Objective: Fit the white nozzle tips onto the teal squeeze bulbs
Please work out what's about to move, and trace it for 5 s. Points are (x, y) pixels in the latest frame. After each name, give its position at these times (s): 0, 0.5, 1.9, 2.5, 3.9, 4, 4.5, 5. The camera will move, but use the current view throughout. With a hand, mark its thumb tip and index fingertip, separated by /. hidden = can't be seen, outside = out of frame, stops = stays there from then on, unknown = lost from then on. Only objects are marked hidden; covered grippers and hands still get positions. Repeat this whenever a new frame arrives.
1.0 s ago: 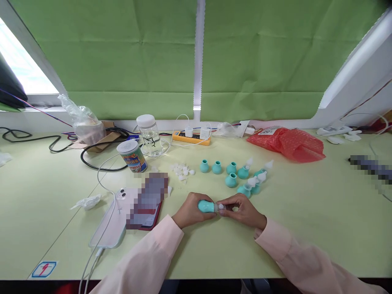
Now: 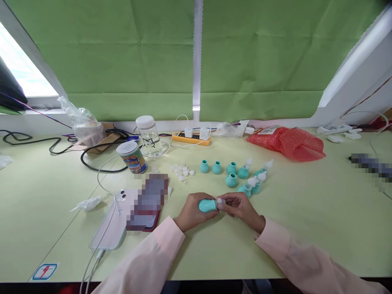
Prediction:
teal squeeze bulb: (207, 206) (216, 207) (229, 211) (230, 214) (232, 175) (230, 163) (212, 149) (213, 158)
white nozzle base: (219, 203) (225, 195) (216, 202) (218, 203) (230, 162) (224, 149) (216, 139) (215, 143)
white nozzle tip: hidden hidden (209, 195) (212, 196) (228, 158) (222, 145) (219, 136) (217, 140)
left hand: (219, 214)/(217, 204) (192, 186)/(194, 175) (211, 195)/(211, 193) (214, 196)/(213, 195) (192, 193)/(195, 181) (187, 193)/(191, 184) (183, 194)/(188, 195) (184, 190)/(185, 190)
right hand: (219, 209)/(216, 204) (223, 201)/(222, 197) (217, 209)/(215, 207) (218, 206)/(217, 211) (231, 170)/(232, 167) (226, 155)/(228, 154) (216, 146)/(214, 142) (211, 152)/(207, 139)

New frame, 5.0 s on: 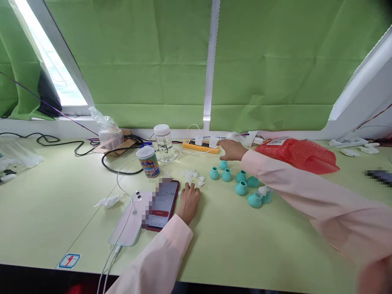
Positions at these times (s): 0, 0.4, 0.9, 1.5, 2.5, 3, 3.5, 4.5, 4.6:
left hand: (196, 194)/(196, 195) (198, 192)/(199, 189) (191, 186)/(196, 181) (187, 188)/(195, 178) (218, 199)/(217, 196) (222, 199)/(221, 199) (224, 200)/(222, 201) (216, 194)/(220, 195) (216, 194)/(218, 195)
right hand: (222, 159)/(218, 147) (222, 182)/(214, 172) (197, 280)/(182, 259) (202, 232)/(195, 232) (224, 206)/(221, 202) (225, 202)/(221, 197) (225, 203)/(219, 197) (230, 203)/(230, 192) (230, 201)/(229, 190)

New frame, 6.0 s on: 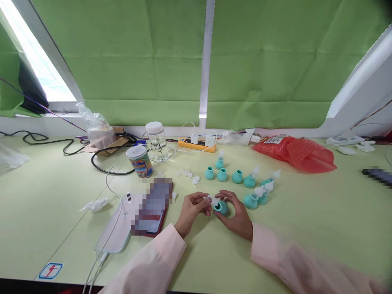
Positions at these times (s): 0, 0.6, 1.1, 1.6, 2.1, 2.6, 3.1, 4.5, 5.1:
teal squeeze bulb: (221, 207) (225, 209) (224, 212) (230, 218) (228, 216) (228, 216) (225, 213) (222, 211) (214, 181)
white nozzle base: (213, 200) (214, 205) (215, 208) (216, 208) (219, 207) (220, 207) (216, 206) (213, 204) (207, 172)
white nozzle tip: (175, 197) (175, 197) (175, 197) (175, 197) (185, 197) (197, 198) (210, 198) (209, 199) (203, 168)
left hand: (212, 199)/(211, 198) (218, 204)/(214, 204) (221, 211)/(219, 207) (222, 213)/(223, 209) (170, 196)/(178, 193) (176, 195)/(182, 197) (209, 199)/(214, 203) (209, 195)/(215, 195) (207, 170)/(206, 169)
right hand: (218, 209)/(219, 194) (223, 209)/(218, 201) (219, 221)/(216, 216) (220, 225)/(218, 218) (217, 221)/(219, 217) (218, 219)/(220, 216) (211, 218)/(217, 216) (211, 213)/(215, 215) (216, 216)/(215, 200)

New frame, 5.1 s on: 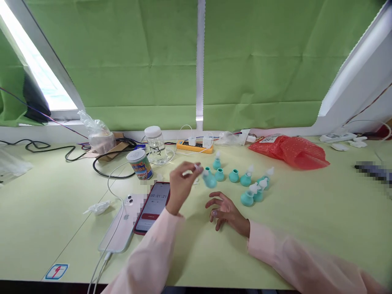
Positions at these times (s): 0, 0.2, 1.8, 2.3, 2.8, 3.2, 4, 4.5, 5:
teal squeeze bulb: (209, 180) (197, 158) hidden (195, 166) stops
white nozzle base: (203, 171) (194, 148) hidden (195, 159) stops
white nozzle tip: (198, 167) (194, 143) hidden (195, 155) stops
left hand: (202, 170)/(202, 168) (196, 145)/(195, 142) (205, 155)/(210, 155) (289, 243)/(276, 238) outside (197, 192)/(201, 179) (193, 185)/(197, 174) (186, 181)/(190, 173) (194, 187)/(197, 184)
right hand: (213, 213)/(212, 199) (210, 221)/(211, 210) (180, 269)/(189, 272) (204, 121)/(207, 126) (216, 118)/(221, 130) (209, 203)/(206, 200) (205, 205)/(200, 190) (204, 205)/(197, 195) (203, 192)/(200, 191)

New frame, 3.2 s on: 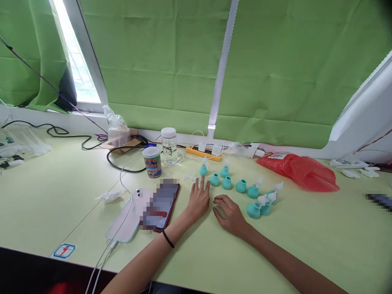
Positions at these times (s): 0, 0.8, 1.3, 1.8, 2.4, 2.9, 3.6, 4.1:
white nozzle base: hidden hidden hidden hidden (207, 188) (215, 213) (213, 204) (214, 206)
left hand: (204, 195)/(209, 183) (200, 188)/(206, 177) (194, 183)/(198, 176) (201, 190)/(204, 187) (207, 191)/(209, 186) (221, 218)/(222, 215) (220, 209)/(219, 209) (222, 210)/(221, 208)
right hand: (216, 207)/(213, 203) (211, 209)/(207, 194) (210, 209)/(204, 197) (210, 196)/(207, 195) (209, 195)/(207, 196) (212, 195)/(208, 194) (223, 207)/(219, 202) (223, 209)/(217, 203)

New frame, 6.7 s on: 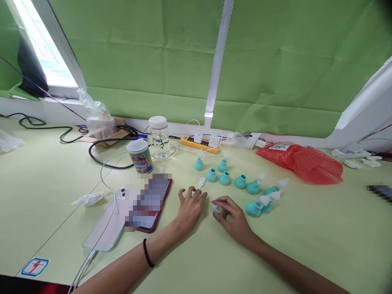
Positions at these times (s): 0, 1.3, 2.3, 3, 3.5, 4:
teal squeeze bulb: (211, 176) (212, 213) (206, 210) (208, 211) (210, 215) (193, 189)
white nozzle base: (217, 210) (228, 209) (222, 211) (221, 212) (221, 215) (205, 181)
left hand: (197, 202)/(207, 195) (213, 220)/(217, 206) (217, 214)/(211, 207) (219, 220)/(213, 211) (219, 222)/(215, 215) (206, 192)/(202, 187)
right hand: (217, 213)/(211, 204) (230, 209)/(232, 205) (222, 214)/(224, 210) (220, 217)/(227, 214) (221, 215)/(225, 215) (218, 216)/(215, 197)

